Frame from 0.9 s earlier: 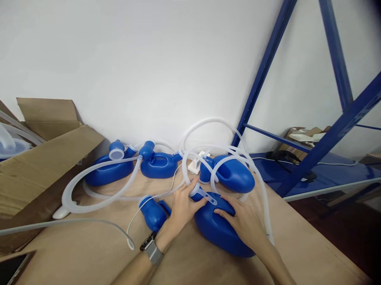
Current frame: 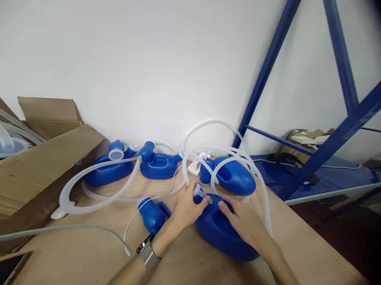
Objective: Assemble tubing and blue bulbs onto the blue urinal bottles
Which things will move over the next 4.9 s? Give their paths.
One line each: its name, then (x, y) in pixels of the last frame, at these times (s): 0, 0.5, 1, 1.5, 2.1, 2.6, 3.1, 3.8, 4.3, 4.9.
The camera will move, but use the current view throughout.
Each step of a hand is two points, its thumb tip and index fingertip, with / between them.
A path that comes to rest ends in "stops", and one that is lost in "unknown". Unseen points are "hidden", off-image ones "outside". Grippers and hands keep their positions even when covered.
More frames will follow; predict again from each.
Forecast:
blue urinal bottle: (226, 227) (226, 228) (226, 228) (228, 230) (228, 231) (228, 231) (229, 232) (221, 242) stops
blue bulb with handle: (152, 216) (152, 216) (152, 216) (152, 216) (152, 216) (152, 216) (152, 216) (152, 216) (157, 217) (161, 196)
translucent corrugated tube: (238, 155) (239, 156) (238, 156) (239, 154) (241, 154) (239, 153) (240, 154) (240, 158) (239, 167) (244, 156)
left hand: (205, 195)/(202, 181) (202, 194)/(201, 181) (206, 196)/(202, 183) (201, 192)/(202, 185) (206, 196)/(203, 186) (202, 195)/(203, 187) (204, 197)/(204, 187) (196, 197)/(191, 170) (141, 214)/(163, 206) (158, 202)/(160, 178)
right hand: (218, 199)/(218, 199) (210, 196)/(213, 204) (211, 196)/(215, 207) (210, 196)/(216, 207) (209, 196)/(214, 205) (209, 197)/(216, 209) (211, 195)/(217, 206) (288, 260)/(267, 246) (280, 237)/(268, 220) (211, 176)/(219, 188)

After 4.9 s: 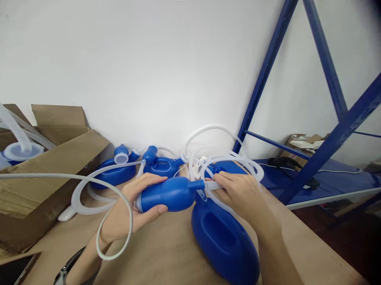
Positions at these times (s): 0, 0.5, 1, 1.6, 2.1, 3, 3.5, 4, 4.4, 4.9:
blue bulb with handle: (168, 195) (166, 196) (166, 201) (169, 199) (164, 192) (162, 188) (164, 189) (164, 188) (164, 189) (158, 181)
translucent corrugated tube: (243, 159) (235, 155) (236, 155) (227, 154) (236, 154) hidden hidden hidden hidden hidden
left hand: (164, 202)/(166, 180) (164, 207)/(165, 182) (167, 215)/(168, 185) (170, 211)/(178, 191) (163, 205)/(157, 173) (161, 200)/(152, 177) (164, 202)/(156, 179) (164, 203)/(157, 180) (164, 202)/(156, 180) (159, 192)/(147, 170)
right hand: (213, 178)/(221, 190) (205, 179)/(211, 191) (203, 183)/(210, 198) (198, 184)/(201, 196) (198, 183)/(195, 174) (198, 178)/(193, 191) (191, 183)/(193, 201) (190, 183)/(195, 203) (189, 183)/(195, 201) (203, 199)/(196, 196)

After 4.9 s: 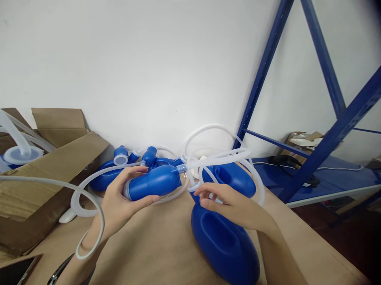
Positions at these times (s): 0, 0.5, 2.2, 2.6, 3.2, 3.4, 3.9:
blue urinal bottle: (224, 241) (222, 240) (271, 176) (265, 187) stops
blue bulb with handle: (155, 182) (179, 203) (268, 147) (258, 161) stops
translucent corrugated tube: (235, 151) (239, 158) (352, 146) (337, 157) (323, 160) stops
blue bulb with handle: (208, 174) (208, 174) (208, 174) (208, 174) (208, 174) (208, 174) (214, 159)
left hand: (157, 193)/(145, 171) (182, 213)/(175, 194) (175, 232)/(179, 220) stops
right hand: (201, 199)/(195, 197) (218, 223)/(216, 211) (267, 158)/(278, 155) (257, 169)/(263, 171) (208, 172)/(205, 164) (206, 164)/(202, 167) (221, 148)/(221, 145)

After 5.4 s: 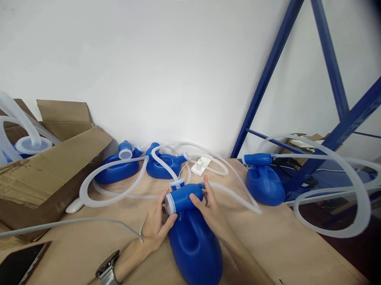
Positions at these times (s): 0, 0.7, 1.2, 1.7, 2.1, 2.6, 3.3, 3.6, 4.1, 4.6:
blue urinal bottle: (195, 241) (205, 244) stops
clear cap with strap: (170, 204) (168, 194) (162, 196) (163, 216) (165, 234) stops
white plastic ring: hidden hidden (169, 193) (171, 194) (173, 193) (173, 193) (166, 217) (165, 228) (164, 234) (164, 234)
left hand: (171, 211)/(166, 189) (168, 187)/(174, 189) (156, 186)/(161, 188) unknown
right hand: (193, 191)/(206, 175) (174, 205)/(179, 184) (174, 203)/(180, 182) (177, 203)/(182, 184) (179, 202)/(184, 181) (180, 203)/(184, 182) (184, 205)/(187, 185) (184, 207)/(190, 178) (208, 193)/(210, 207) (206, 189)/(207, 201)

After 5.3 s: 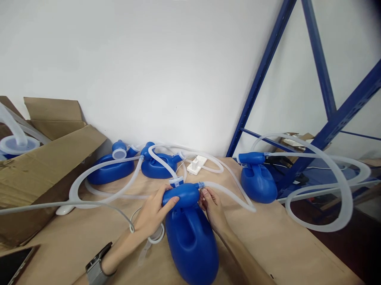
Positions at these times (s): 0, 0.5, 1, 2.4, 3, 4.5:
blue urinal bottle: (192, 243) (192, 243) (192, 243) (192, 243) (192, 243) (213, 237)
blue bulb with handle: (182, 196) (182, 197) (182, 197) (192, 203) (188, 197) (177, 202)
left hand: (175, 194)/(174, 191) (178, 198)/(175, 194) (177, 197)/(175, 195) (188, 213)/(185, 195) (187, 201)/(183, 192) (175, 206)/(170, 198)
right hand: (202, 187)/(202, 198) (203, 188)/(205, 199) (207, 185)/(205, 196) (225, 167)/(225, 181) (220, 163)/(221, 177) (203, 210)/(203, 193)

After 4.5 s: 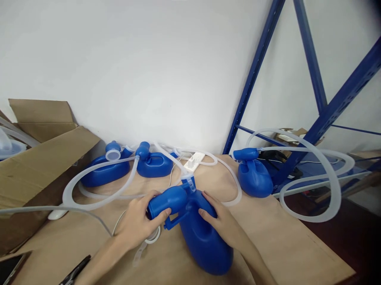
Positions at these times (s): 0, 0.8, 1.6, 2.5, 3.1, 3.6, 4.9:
blue urinal bottle: (206, 235) (211, 231) (211, 232) (218, 234) (209, 223) hidden (215, 212)
blue bulb with handle: (168, 203) (172, 213) (172, 213) (172, 213) (172, 213) (172, 213) (160, 213)
white plastic ring: hidden hidden hidden (184, 194) (175, 202) (172, 205) (147, 210)
left hand: (169, 206)/(165, 198) (177, 200)/(176, 182) (186, 190)/(183, 180) (160, 195)/(171, 175) (183, 206)/(167, 212) (178, 205)/(159, 212) (149, 214)/(145, 209)
right hand: (198, 208)/(199, 191) (188, 193)/(190, 195) (191, 194)/(190, 185) (191, 211)/(189, 197) (173, 221)/(172, 204) unknown

